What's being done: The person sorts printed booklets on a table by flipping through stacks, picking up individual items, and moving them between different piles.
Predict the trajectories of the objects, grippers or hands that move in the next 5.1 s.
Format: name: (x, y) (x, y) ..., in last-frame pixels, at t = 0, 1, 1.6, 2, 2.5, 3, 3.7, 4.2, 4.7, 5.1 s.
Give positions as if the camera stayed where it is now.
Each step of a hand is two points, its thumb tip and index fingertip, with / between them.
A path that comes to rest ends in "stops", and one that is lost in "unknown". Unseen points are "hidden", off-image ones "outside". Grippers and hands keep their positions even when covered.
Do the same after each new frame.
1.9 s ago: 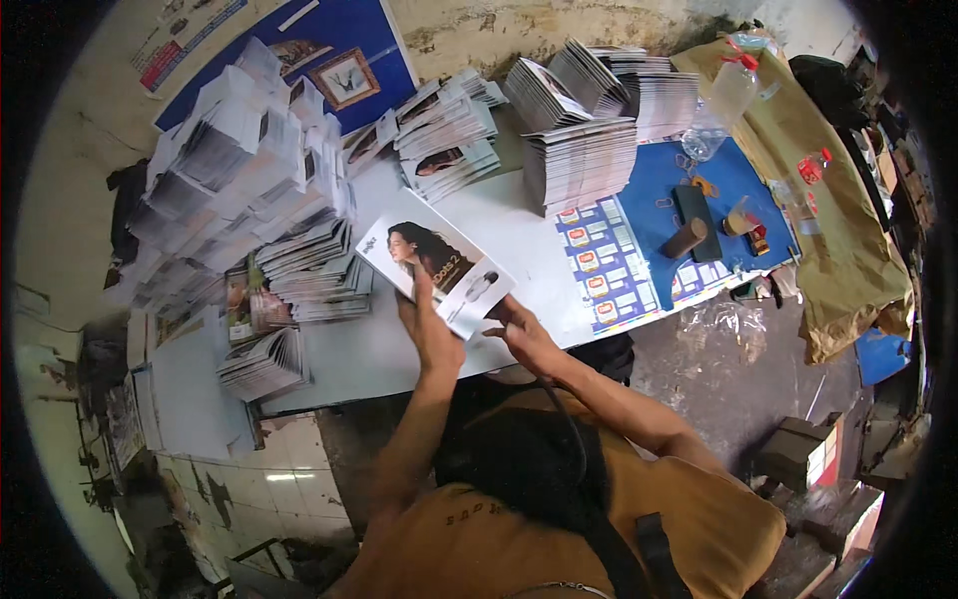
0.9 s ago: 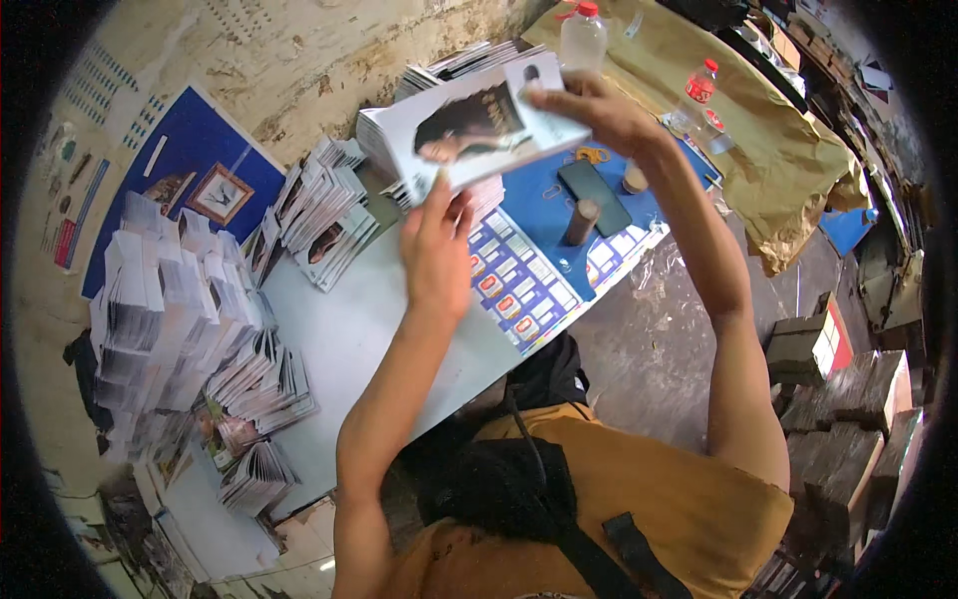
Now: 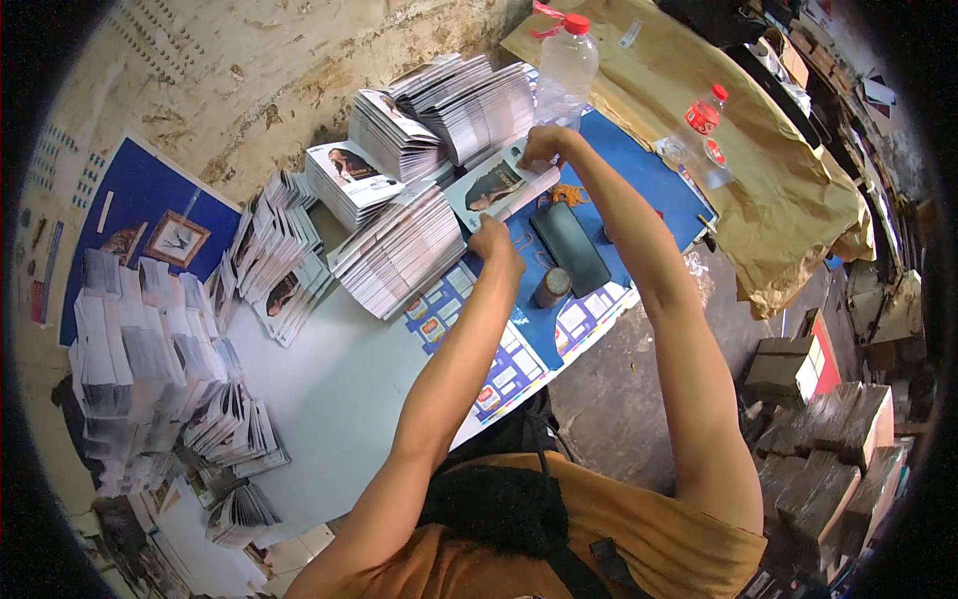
brown cylindrical block: (552, 288) (564, 371) hidden hidden hidden (561, 411) (555, 410) (551, 409) (678, 331) (648, 270)
left hand: (480, 203)/(493, 215) (345, 439)/(326, 415) (360, 412)/(354, 382) (390, 401)/(383, 375) (488, 369)/(480, 350) (637, 480)/(633, 493) unknown
right hand: (517, 169)/(528, 154) (560, 273)/(592, 239) (537, 330)/(574, 291) (533, 324)/(570, 290) (574, 347)/(615, 327) (563, 403)/(570, 407) (543, 407)/(545, 408) (561, 393)/(565, 400) (684, 327)/(703, 321) (645, 244)/(670, 237)

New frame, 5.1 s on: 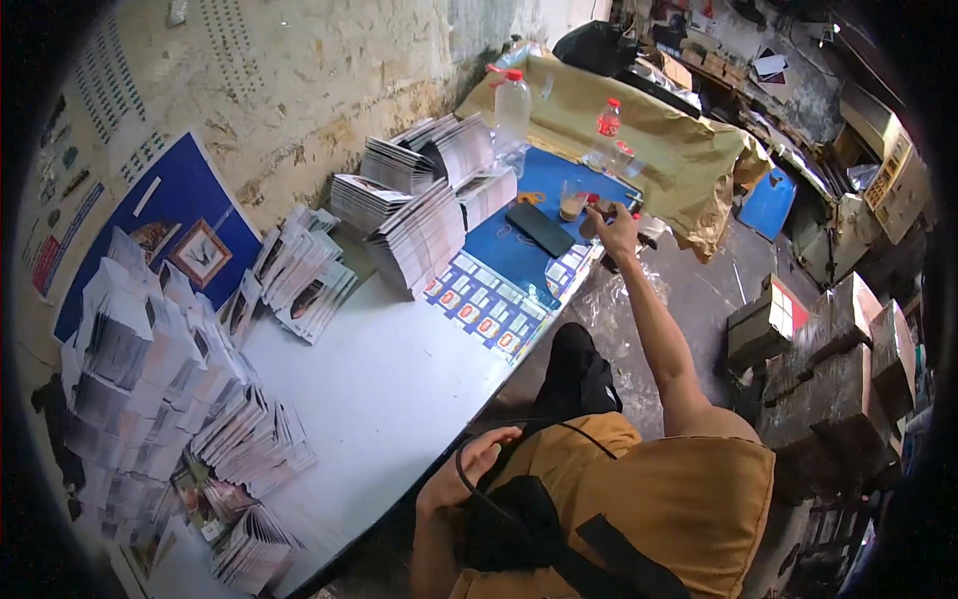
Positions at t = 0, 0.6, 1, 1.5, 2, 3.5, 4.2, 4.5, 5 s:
clear cup of coffee: (572, 199) (572, 199) (572, 199) (567, 208) (544, 150) hidden (433, 308) (503, 174) (569, 161)
left hand: (499, 441)/(517, 426) (404, 486)/(400, 475) (368, 455)/(360, 444) (320, 316)/(321, 314) (335, 308)/(333, 308) (340, 312)/(337, 309) (342, 313)/(338, 310) (344, 300)/(340, 295) (347, 302)/(344, 301)
right hand: (589, 206)/(606, 200) (577, 210)/(594, 205) (579, 193)/(603, 183) (557, 210)/(576, 186) (542, 155)/(558, 126) (341, 288)/(331, 247) (339, 277)/(349, 240) (480, 213)/(484, 71) (555, 161)/(576, 143)

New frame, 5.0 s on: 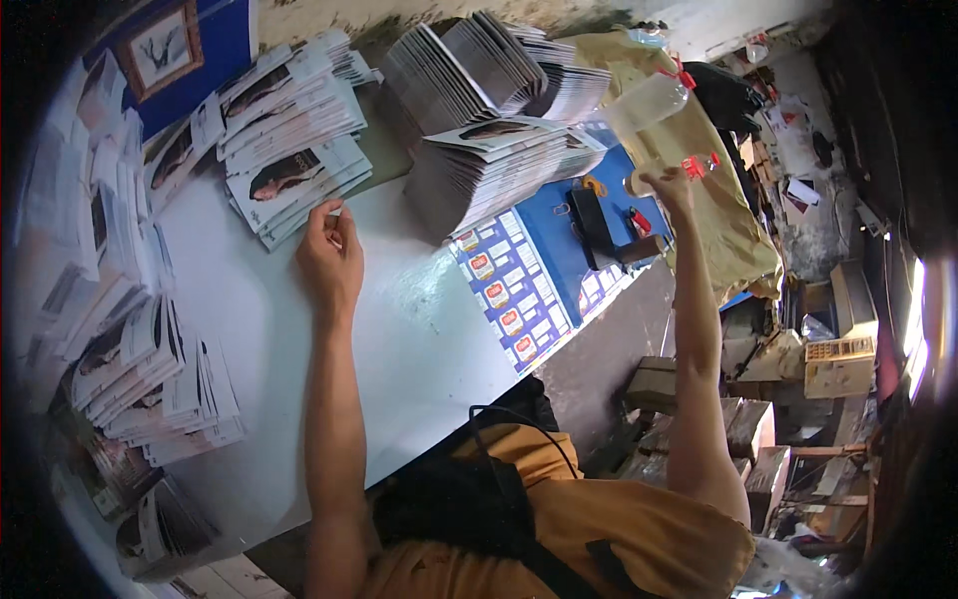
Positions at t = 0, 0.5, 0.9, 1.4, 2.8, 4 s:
clear cup of coffee: (645, 178) (628, 205) (636, 203) stops
thin bunch of white booklets: (180, 151) (180, 151) (180, 151) (180, 151) (265, 96) (279, 92)
left hand: (346, 208)/(341, 203) (352, 212)/(345, 206) (368, 198)/(360, 192) (249, 445)/(238, 431) (274, 111)/(246, 78) (252, 89)/(259, 101)
right hand: (640, 173)/(663, 168) (625, 194)/(650, 183) (650, 245)/(647, 232) (454, 316)/(449, 311) (455, 327)/(453, 316) (276, 104)/(294, 116)

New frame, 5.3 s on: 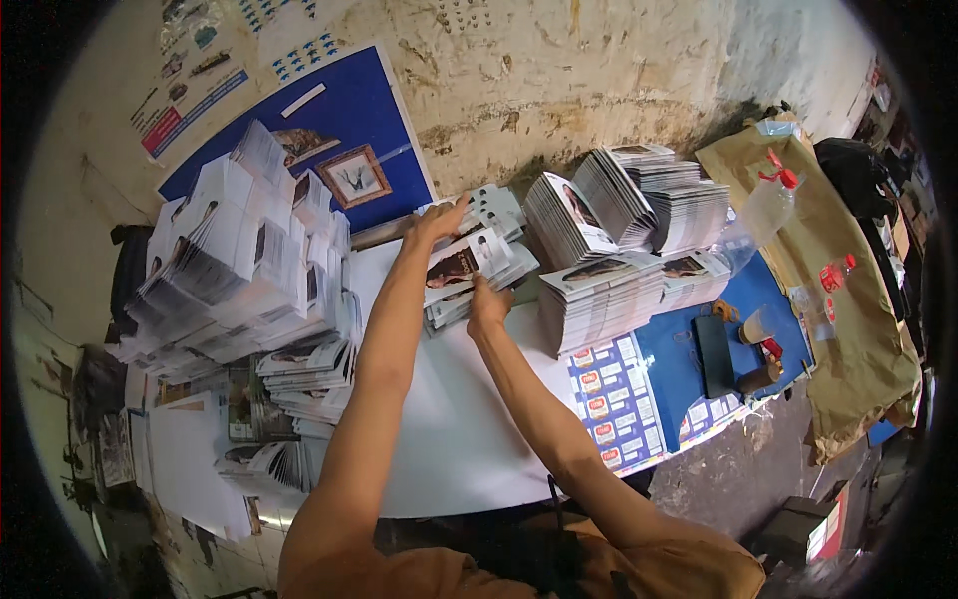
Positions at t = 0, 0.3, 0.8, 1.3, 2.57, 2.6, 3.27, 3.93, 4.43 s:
loose stack of white booklets: (474, 276) (482, 310) (443, 407) (436, 439) (467, 446) (465, 446) (461, 414) (468, 422) (476, 423)
thin bunch of white booklets: (473, 214) (463, 231) stops
left hand: (466, 197)/(452, 202) (414, 256)/(397, 245) (405, 431)/(434, 414) (418, 437)/(407, 423) (443, 423)/(434, 403) (445, 425)/(432, 404) (419, 427)/(419, 414) (385, 402)/(413, 361) (391, 407)/(439, 375)
right hand: (472, 272)/(490, 271) (478, 308)/(491, 304) (450, 410)/(453, 402) (474, 412)/(476, 370) (466, 408)/(488, 377) (475, 406)/(498, 372) (495, 387)/(502, 361) (495, 413)/(496, 356) (495, 425)/(505, 373)

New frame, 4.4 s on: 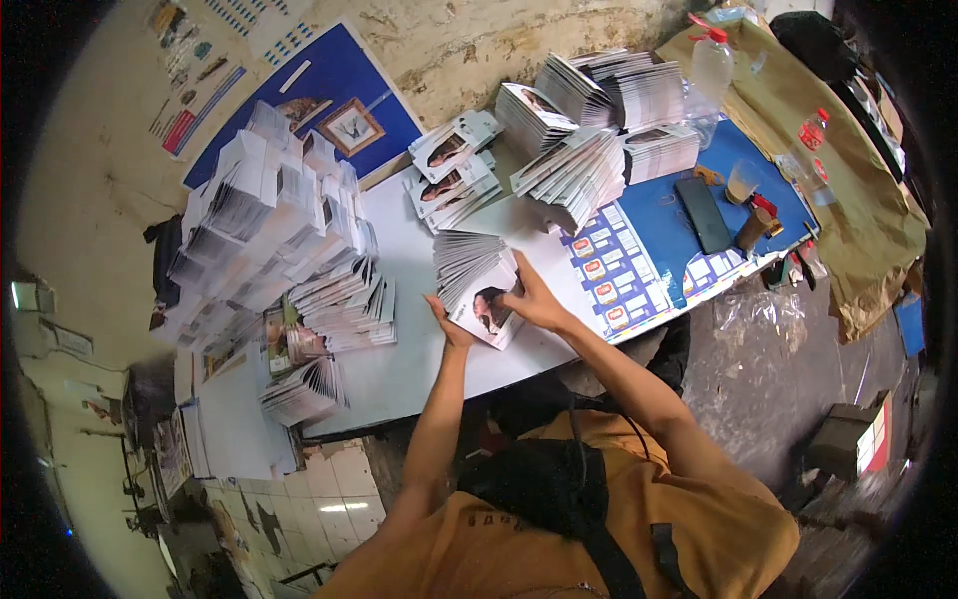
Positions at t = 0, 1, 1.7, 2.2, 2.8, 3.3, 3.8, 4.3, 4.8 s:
loose stack of white booklets: (479, 288) (497, 294) (481, 308) (495, 286) (525, 297) (542, 295) (549, 300) (544, 292) (543, 292)
left hand: (407, 295)/(448, 263) (496, 314)/(464, 269) (498, 326)/(489, 311) (485, 306)/(461, 284) (495, 283)/(497, 282) (428, 184)/(406, 190) (419, 176)/(411, 171) (413, 178)/(400, 173) (461, 175)/(447, 150)
right hand: (498, 291)/(501, 243) (523, 328)/(519, 264) (520, 319)/(519, 275) (546, 299)/(553, 273) (545, 310)/(544, 307) (559, 309)/(561, 312) (565, 313)/(564, 311) (561, 306)/(560, 306) (562, 307)/(559, 304)

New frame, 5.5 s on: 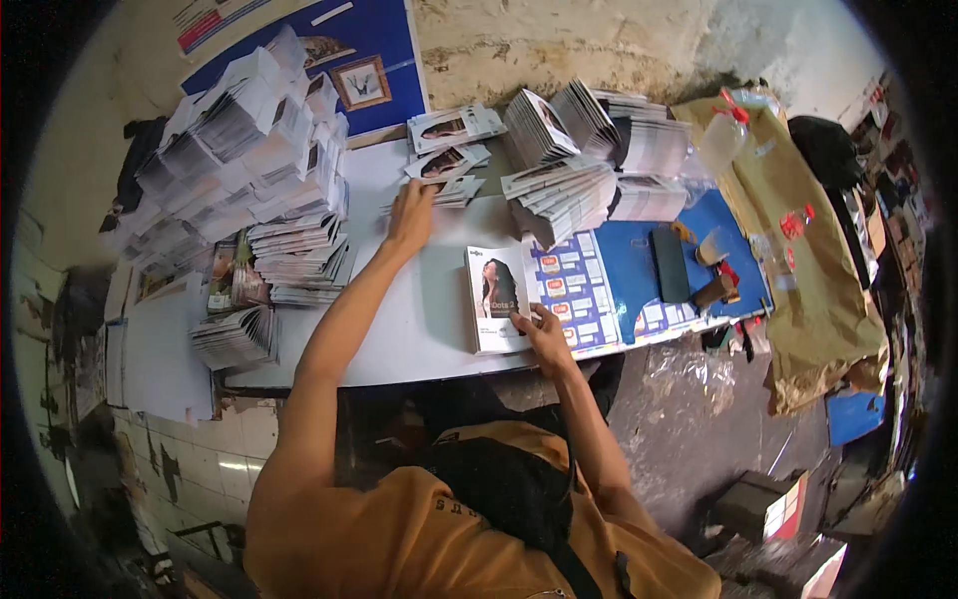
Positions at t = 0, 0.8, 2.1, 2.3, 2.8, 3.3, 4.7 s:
loose stack of white booklets: (500, 299) (486, 315) (481, 298) (482, 300) (470, 298) (478, 291) (502, 300)
small stack of white booklets: (446, 165) (487, 296) (486, 295) (490, 296) (475, 294) (482, 286) (507, 294)
left hand: (429, 203)/(435, 191) (445, 331)/(452, 279) (477, 329)/(464, 261) (472, 315)/(459, 273) (469, 329)/(469, 300) (485, 326)/(477, 298) (489, 314)/(468, 288)
right hand: (513, 312)/(514, 308) (498, 309)/(504, 299) (500, 353)/(513, 293) (514, 322)/(549, 277) (493, 325)/(513, 272) (502, 330)/(531, 275) (511, 325)/(527, 288)

